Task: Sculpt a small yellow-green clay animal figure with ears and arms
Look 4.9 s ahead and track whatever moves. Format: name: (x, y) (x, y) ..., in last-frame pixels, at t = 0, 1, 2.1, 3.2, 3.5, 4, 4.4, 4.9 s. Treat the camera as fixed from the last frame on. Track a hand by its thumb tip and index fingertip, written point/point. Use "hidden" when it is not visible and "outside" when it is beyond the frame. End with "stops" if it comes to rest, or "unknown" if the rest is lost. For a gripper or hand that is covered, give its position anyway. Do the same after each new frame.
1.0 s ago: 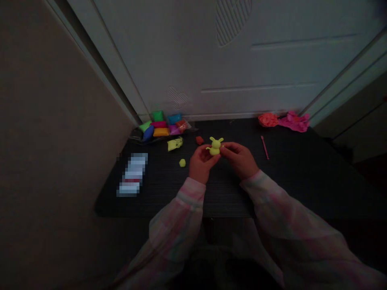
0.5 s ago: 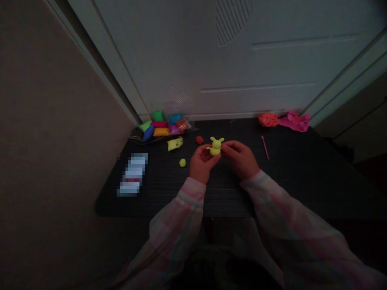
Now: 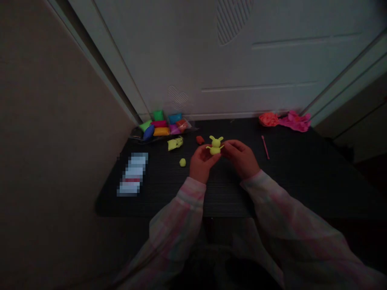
left hand: (221, 155)/(212, 147) (211, 152)/(207, 147) (215, 154)/(209, 147) (217, 155)/(211, 146) (218, 155)/(212, 147) (217, 153)/(212, 146) (217, 153)/(212, 146) (213, 151)/(210, 147)
right hand: (224, 146)/(224, 145) (217, 155)/(216, 150) (220, 151)/(219, 150) stops

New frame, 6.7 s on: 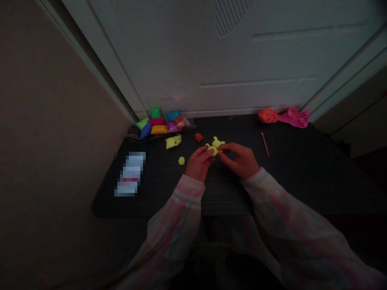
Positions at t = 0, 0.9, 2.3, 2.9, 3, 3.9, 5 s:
yellow-green clay animal figure: (215, 147) (214, 146) (216, 147) (216, 146) (216, 146) (215, 146) (224, 89)
left hand: (214, 150)/(210, 148) (214, 150)/(210, 147) (219, 155)/(213, 145) (219, 154)/(213, 145) (219, 154)/(213, 145) (218, 153)/(212, 145) (231, 108)/(216, 86)
right hand: (220, 154)/(216, 151) (222, 151)/(220, 148) (221, 150)/(222, 148) (222, 150)/(222, 149) (222, 150)/(222, 149) (223, 148)/(224, 148) (273, 99)/(272, 81)

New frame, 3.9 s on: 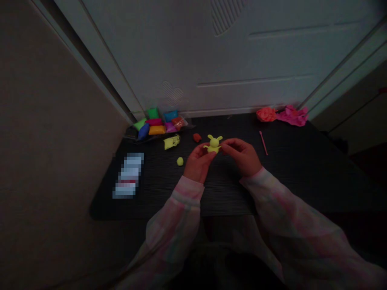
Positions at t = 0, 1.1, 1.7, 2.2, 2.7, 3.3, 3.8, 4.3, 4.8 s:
yellow-green clay animal figure: (213, 146) (219, 88) hidden hidden hidden hidden hidden hidden hidden
left hand: (216, 153)/(210, 144) (226, 108)/(211, 85) unknown
right hand: (221, 147)/(222, 147) (270, 97)/(268, 80) unknown

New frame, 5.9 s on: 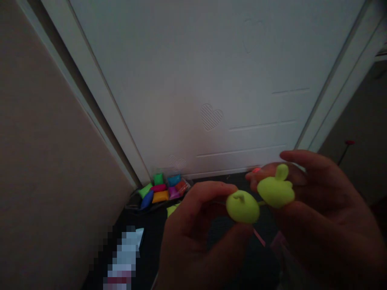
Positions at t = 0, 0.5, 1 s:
yellow-green clay animal figure: (247, 205) (257, 199) (253, 195)
left hand: (249, 222)/(235, 193) (253, 221)/(240, 191) (251, 213)/(236, 187)
right hand: (279, 201)/(283, 158) (277, 205)/(285, 161) (270, 198)/(272, 160)

